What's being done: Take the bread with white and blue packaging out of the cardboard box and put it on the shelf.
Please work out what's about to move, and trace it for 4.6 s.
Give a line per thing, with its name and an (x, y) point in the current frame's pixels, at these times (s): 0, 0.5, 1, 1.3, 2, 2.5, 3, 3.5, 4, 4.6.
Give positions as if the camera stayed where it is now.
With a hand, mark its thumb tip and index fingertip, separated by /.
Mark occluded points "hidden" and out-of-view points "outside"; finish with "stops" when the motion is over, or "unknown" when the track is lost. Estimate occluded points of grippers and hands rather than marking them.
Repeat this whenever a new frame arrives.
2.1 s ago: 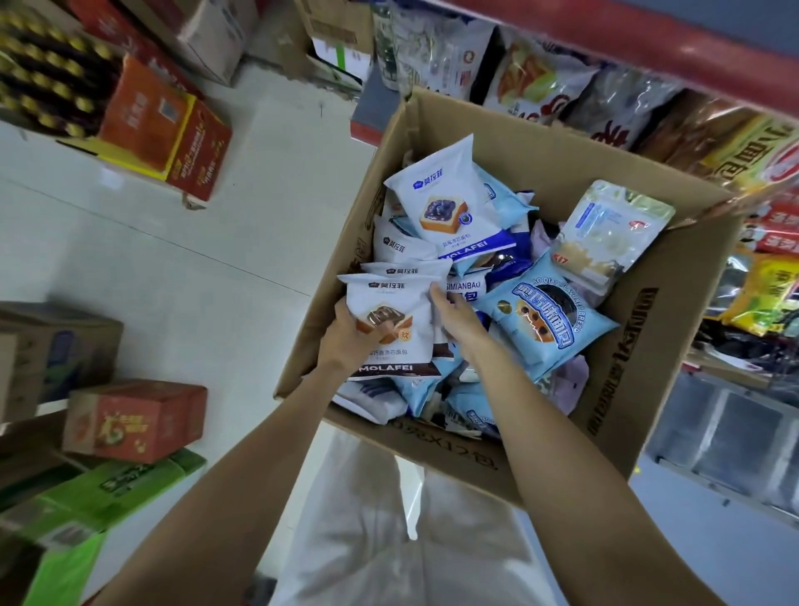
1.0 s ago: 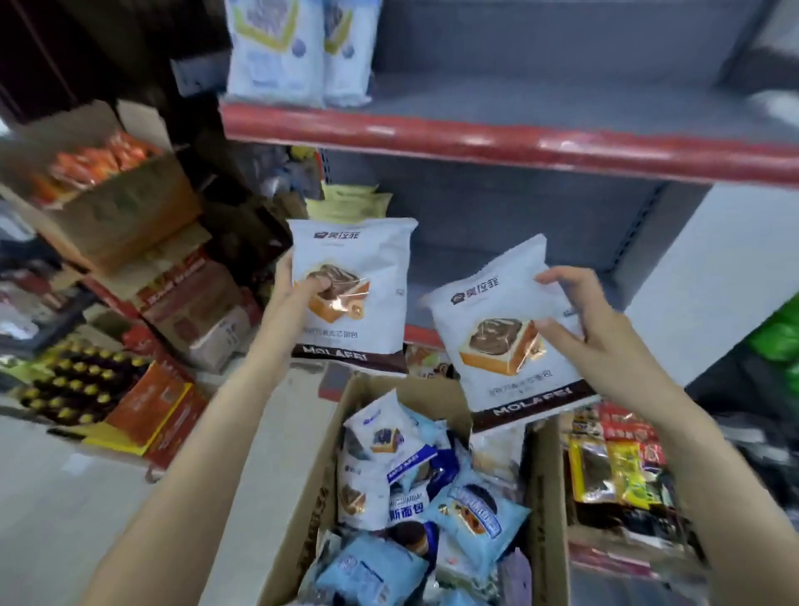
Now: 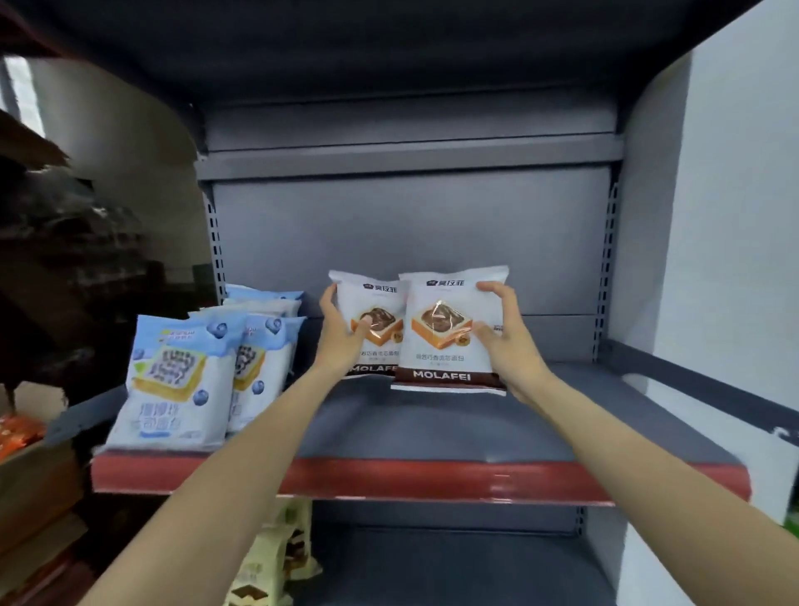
white and brown chocolate bread pack: (372, 325) (367, 323) (359, 318) (353, 313) stops
white and brown chocolate bread pack: (451, 330) (429, 345) (356, 340) (349, 369) hidden hidden hidden hidden hidden hidden
left hand: (366, 317)/(335, 285) (356, 319)/(333, 291) (359, 326)/(333, 296) (353, 342)/(348, 322) outside outside unknown
right hand: (480, 326)/(473, 285) (435, 347)/(443, 302) (355, 344)/(375, 304) (377, 349)/(384, 315) outside outside outside outside outside outside

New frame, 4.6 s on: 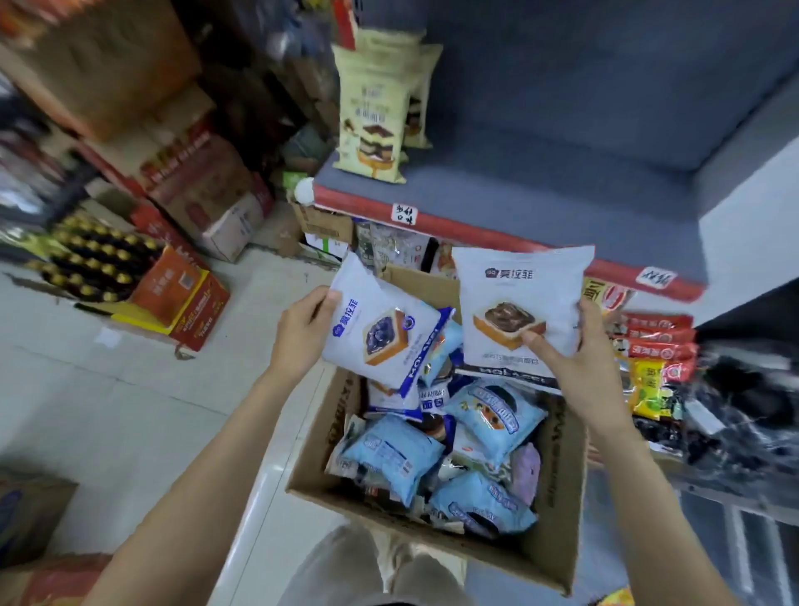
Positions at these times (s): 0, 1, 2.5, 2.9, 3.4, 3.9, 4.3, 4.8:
white and brown chocolate bread pack: (518, 319) outside hidden hidden hidden hidden hidden hidden
white and blue blueberry bread pack: (386, 330) outside outside stops
white and blue blueberry bread pack: (393, 395) (393, 395) (393, 395) (393, 395) (395, 371) (416, 379) (418, 377) (449, 240)
left hand: (334, 293)/(332, 318) outside outside (393, 321)/(398, 313) (397, 383)/(380, 365) (412, 380)/(394, 361) (409, 367)/(400, 358) (427, 219)/(428, 205)
right hand: (526, 333)/(552, 299) outside outside (501, 350)/(497, 343) (482, 423)/(485, 406) (425, 393)/(444, 380) (427, 377)/(446, 362) (533, 300)/(525, 285)

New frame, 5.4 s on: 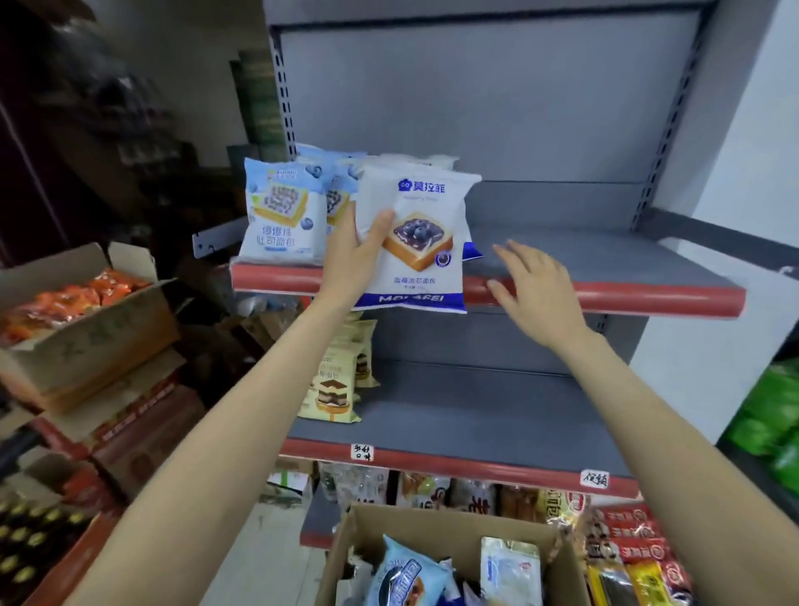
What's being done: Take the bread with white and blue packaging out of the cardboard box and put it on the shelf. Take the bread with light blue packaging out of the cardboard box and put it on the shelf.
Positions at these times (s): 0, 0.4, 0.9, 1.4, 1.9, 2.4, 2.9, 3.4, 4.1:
white and blue blueberry bread pack: (415, 236) (441, 202) (434, 212) (409, 216) stops
light blue cookie bread pack: (407, 578) (407, 578) (407, 578) (407, 578) (407, 578) (407, 578) (449, 558) (421, 547) (416, 451)
light blue cookie bread pack: outside outside outside outside outside outside outside outside (576, 518)
left hand: (389, 209)/(383, 199) (420, 178)/(408, 176) (433, 239)/(392, 179) (390, 232)/(365, 192) (392, 512)/(395, 498) outside (419, 601)/(392, 582) (413, 604)/(387, 573) (421, 461)/(383, 406)
right hand: (494, 282)/(500, 254) (490, 285)/(497, 266) (458, 249)/(465, 221) (458, 261)/(459, 238) (498, 550)/(488, 537) outside outside outside (589, 533)/(651, 467)

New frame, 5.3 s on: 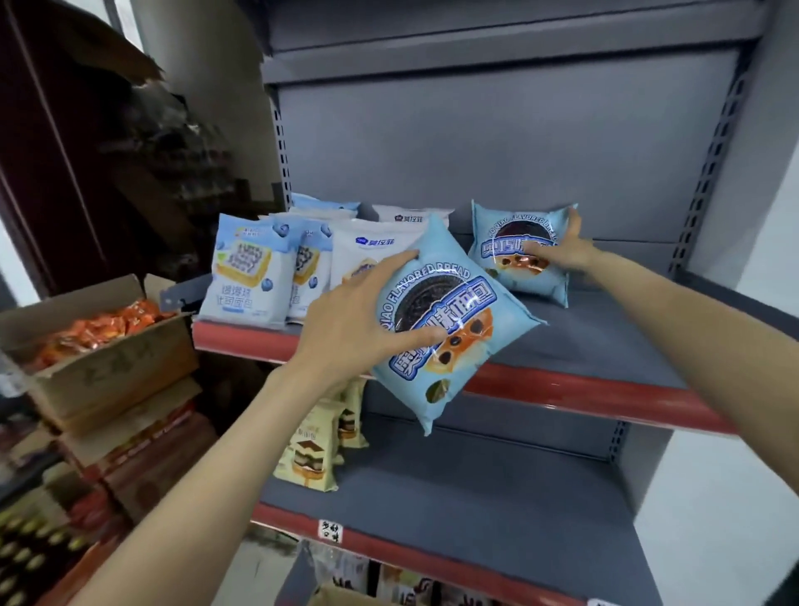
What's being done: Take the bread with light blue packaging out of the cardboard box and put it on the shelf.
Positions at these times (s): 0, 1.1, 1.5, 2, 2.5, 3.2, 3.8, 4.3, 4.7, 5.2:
light blue cookie bread pack: (447, 322) (516, 270) (513, 275) (513, 275) (513, 275) (513, 275) (513, 275) (513, 275) (513, 275) hidden
light blue cookie bread pack: (522, 250) (528, 218) (528, 218) hidden hidden hidden hidden hidden hidden hidden
light blue cookie bread pack: outside outside outside outside outside outside outside outside (319, 485) (322, 343)
light blue cookie bread pack: outside outside outside outside outside outside outside outside (522, 489) (531, 246)
left hand: (448, 331)/(418, 248) (486, 290)/(489, 249) (469, 382)/(480, 375) outside outside outside outside outside (319, 538)/(274, 444) (307, 362)/(265, 312)
right hand: (518, 243)/(573, 211) (516, 283)/(580, 230) (578, 409)/(564, 390) outside outside outside outside outside (542, 481)/(590, 411) (518, 217)/(539, 161)

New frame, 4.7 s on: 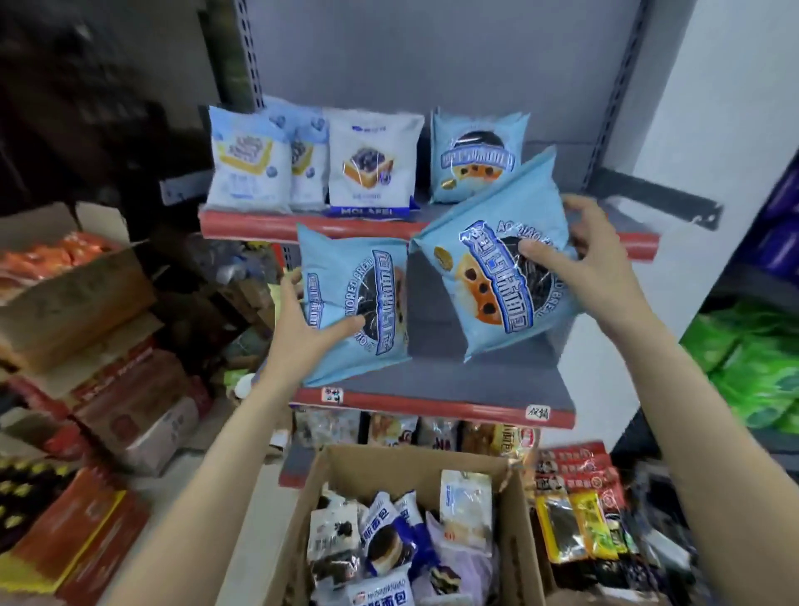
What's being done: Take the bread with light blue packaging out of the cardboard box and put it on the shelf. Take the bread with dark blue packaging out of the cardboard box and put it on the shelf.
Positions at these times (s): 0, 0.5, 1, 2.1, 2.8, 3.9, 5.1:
light blue cookie bread pack: (355, 304) (352, 186) (421, 156) (492, 158) (488, 158) hidden hidden
light blue cookie bread pack: (502, 260) (499, 122) (504, 158) (550, 136) stops
dark blue mousse bread pack: (381, 594) (381, 594) (381, 594) (381, 594) (381, 594) (381, 594) outside
left hand: (367, 322)/(318, 277) (345, 205)/(303, 171) (418, 167)/(378, 132) (481, 140)/(500, 103) (479, 135)/(480, 85) (359, 525)/(360, 518) outside/(372, 605)
right hand: (516, 245)/(542, 206) (490, 97)/(505, 53) (515, 133)/(527, 112) (489, 176)/(546, 120) (495, 173)/(559, 124) (429, 538)/(425, 528) (393, 524)/(411, 504)

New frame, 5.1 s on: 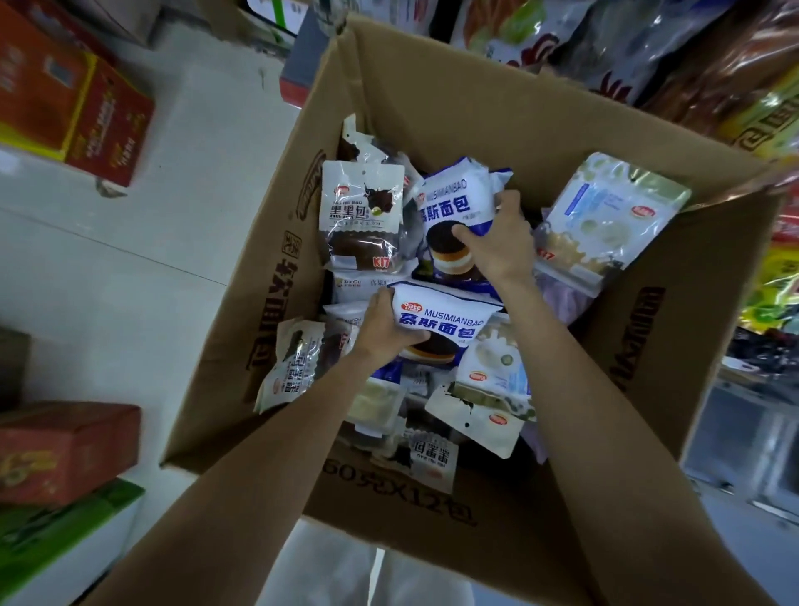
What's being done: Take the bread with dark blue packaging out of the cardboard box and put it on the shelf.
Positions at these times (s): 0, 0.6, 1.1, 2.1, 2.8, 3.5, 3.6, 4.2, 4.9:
dark blue mousse bread pack: (437, 325) (409, 267) hidden hidden hidden hidden hidden hidden hidden
dark blue mousse bread pack: (457, 222) (703, 336) hidden hidden hidden hidden hidden hidden hidden
left hand: (432, 341)/(403, 305) (400, 251)/(364, 205) unknown
right hand: (457, 225)/(496, 200) (766, 341)/outside unknown

